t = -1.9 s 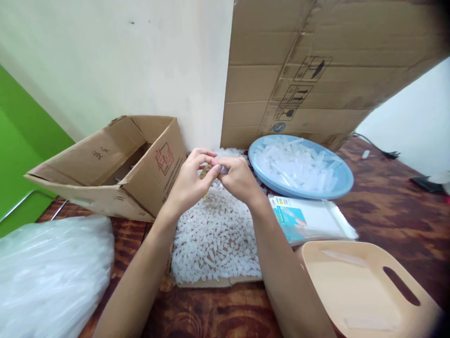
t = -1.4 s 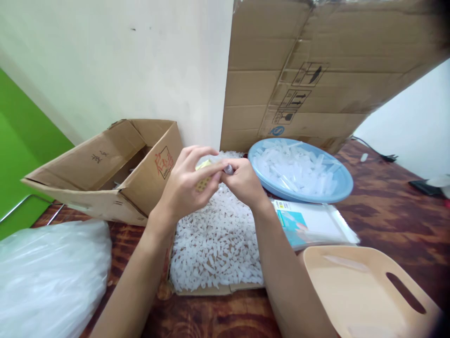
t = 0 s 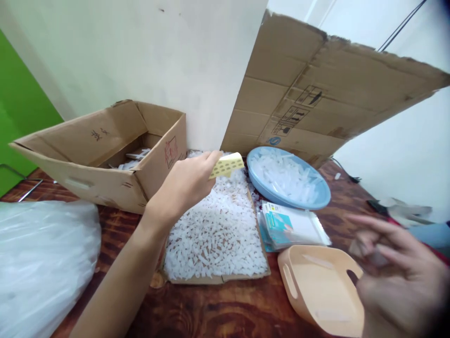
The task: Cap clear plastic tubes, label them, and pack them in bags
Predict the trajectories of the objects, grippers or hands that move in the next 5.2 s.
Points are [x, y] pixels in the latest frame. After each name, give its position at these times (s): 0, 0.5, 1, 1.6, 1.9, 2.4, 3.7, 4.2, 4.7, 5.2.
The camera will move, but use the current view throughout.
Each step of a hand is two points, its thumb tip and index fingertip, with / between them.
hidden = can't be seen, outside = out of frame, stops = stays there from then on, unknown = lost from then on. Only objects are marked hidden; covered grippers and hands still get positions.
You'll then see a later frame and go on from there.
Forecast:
yellow label sheet: [226, 166] [219, 173] [221, 193] stops
clear plastic tube: hidden hidden [289, 168] [255, 169] [241, 165] [241, 168] [237, 175] [237, 171] [230, 191] [238, 174]
left hand: [209, 173]/[221, 160] [202, 174]/[209, 172] [226, 207]/[226, 202] [233, 175]/[232, 174] [230, 160]/[225, 158] [229, 165]/[236, 160] [231, 160]/[245, 153] [231, 163]/[229, 151] [229, 168]/[224, 155] [229, 180]/[229, 169]
right hand: [364, 235]/[344, 218] [286, 188]/[280, 189] [290, 173]/[283, 166] [250, 170]/[244, 158] [243, 162]/[232, 163] [235, 169]/[232, 166] [233, 179]/[241, 180] [235, 173]/[234, 170] [231, 193]/[230, 194] [229, 174]/[229, 178]

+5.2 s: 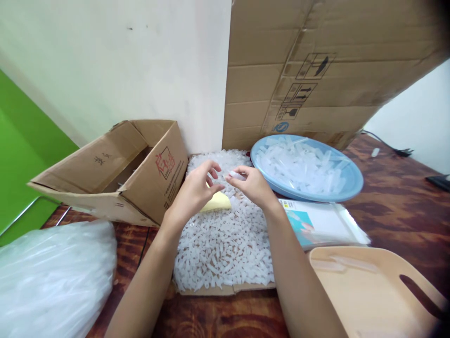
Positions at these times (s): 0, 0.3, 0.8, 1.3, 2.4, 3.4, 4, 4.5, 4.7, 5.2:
yellow label sheet: [217, 202] [217, 202] [217, 202] [217, 202] [217, 202] [218, 177] [218, 182] [217, 187] [217, 174] [218, 180]
clear plastic tube: [236, 176] [230, 165] [224, 167] [224, 170] [228, 174] [247, 169] [243, 173] [242, 173] [242, 174] [238, 176]
left hand: [225, 184]/[222, 173] [224, 173]/[226, 164] [215, 167]/[218, 162] [218, 164]/[215, 185] [226, 169]/[222, 175] [212, 173]/[214, 162] [218, 173]/[211, 176] [216, 172]/[210, 182] [218, 175]/[216, 173] [213, 176]/[214, 176]
right hand: [226, 177]/[228, 181] [227, 167]/[222, 170] [228, 170]/[219, 163] [229, 168]/[230, 165] [228, 165]/[233, 170] [226, 164]/[227, 168] [218, 172]/[218, 175] [217, 172]/[219, 180] [219, 171]/[221, 179] [219, 176]/[218, 180]

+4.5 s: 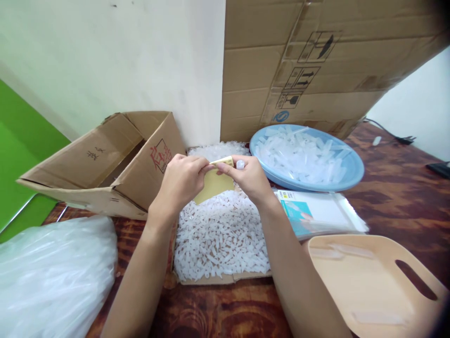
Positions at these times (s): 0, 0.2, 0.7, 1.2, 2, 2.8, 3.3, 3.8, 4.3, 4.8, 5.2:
yellow label sheet: [215, 179] [216, 166] [217, 172] [216, 176] [216, 177] [217, 177] [216, 179] [217, 179] [215, 181] [219, 172] [218, 174]
left hand: [214, 163]/[208, 175] [216, 167]/[214, 165] [211, 168]/[212, 168] [210, 169]/[212, 172] [207, 168]/[210, 173] [210, 169]/[213, 173] [211, 169]/[214, 173] [213, 171]/[217, 173] [212, 169]/[214, 175] [221, 175]/[218, 168] [217, 168]/[215, 169]
right hand: [214, 163]/[218, 172] [217, 163]/[219, 171] [217, 168]/[217, 172] [216, 171]/[219, 177] [218, 171]/[219, 176] [219, 171]/[220, 177] [220, 171]/[221, 177] [221, 170]/[225, 176] [218, 170]/[226, 178] [221, 165]/[223, 173] [217, 164]/[219, 171]

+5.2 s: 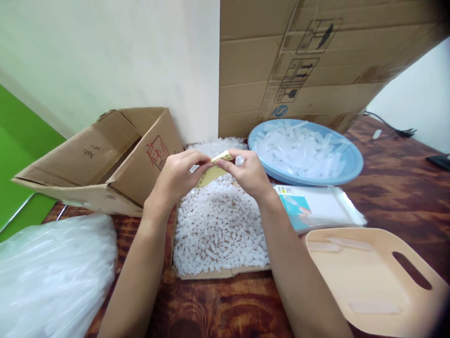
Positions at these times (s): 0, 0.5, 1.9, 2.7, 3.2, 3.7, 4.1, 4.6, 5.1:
yellow label sheet: [214, 169] [219, 164] [211, 163] [221, 156] [222, 156] [220, 157] [216, 165] [218, 159] [215, 165]
clear plastic tube: [240, 161] [239, 161] [233, 163] [229, 166] [230, 167] [231, 165] [234, 163] [232, 170] [237, 162]
left hand: [213, 163]/[211, 165] [211, 165]/[211, 165] [210, 163]/[212, 165] [223, 171]/[225, 171] [223, 169]/[225, 171] [224, 169]/[227, 170] [228, 165]/[234, 162] [239, 169]/[234, 169] [232, 165]/[238, 153]
right hand: [213, 159]/[216, 166] [214, 159]/[224, 169] [215, 161]/[222, 170] [225, 169]/[226, 174] [226, 168]/[228, 175] [227, 168]/[228, 175] [225, 164]/[226, 173] [225, 170]/[228, 176] [221, 160]/[223, 168]

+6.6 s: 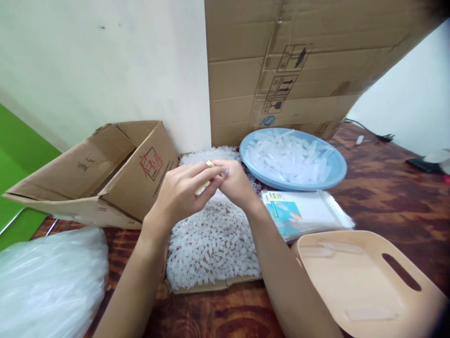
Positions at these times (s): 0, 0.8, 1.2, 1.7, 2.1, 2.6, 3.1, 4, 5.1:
yellow label sheet: [205, 179] [205, 182] [200, 184] [200, 184] [201, 184] [201, 184] [204, 178] [203, 174] [205, 273]
left hand: [219, 182]/[225, 172] [220, 182]/[225, 174] [217, 183]/[220, 178] [217, 182]/[223, 175] [217, 181]/[224, 172] [218, 182]/[223, 174] [210, 175]/[208, 157] [191, 183]/[193, 181] [213, 227]/[214, 221]
right hand: [212, 175]/[217, 182] [214, 177]/[218, 183] [213, 180]/[212, 185] [213, 179]/[211, 185] [213, 177]/[213, 184] [213, 177]/[213, 184] [203, 176]/[210, 185] [284, 173]/[280, 175] [234, 211]/[230, 205]

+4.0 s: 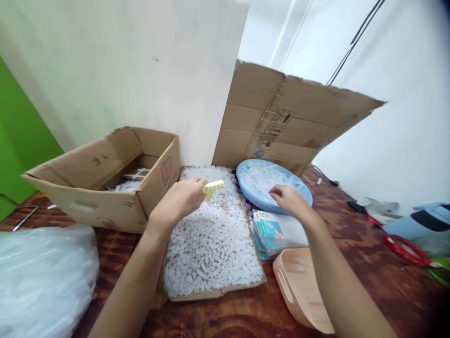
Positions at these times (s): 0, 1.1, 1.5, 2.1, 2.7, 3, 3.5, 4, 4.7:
yellow label sheet: [213, 188] [205, 281] stops
clear plastic tube: hidden [239, 221] [231, 231] [213, 243] [212, 249] [214, 252] [221, 250] [221, 241] [222, 233]
left hand: [205, 194]/[206, 192] [215, 236]/[215, 232] [216, 229]/[214, 228] [206, 238]/[210, 236] [208, 236]/[200, 254] [212, 234]/[203, 254] [216, 232]/[209, 253] [206, 223]/[200, 236] [208, 230]/[211, 227]
right hand: [274, 198]/[270, 199] [238, 222]/[234, 217] [227, 229]/[225, 223] [212, 245]/[212, 243] [216, 253]/[218, 257] [219, 255]/[218, 263] [224, 254]/[219, 260] [224, 245]/[221, 250] [233, 238]/[227, 233]

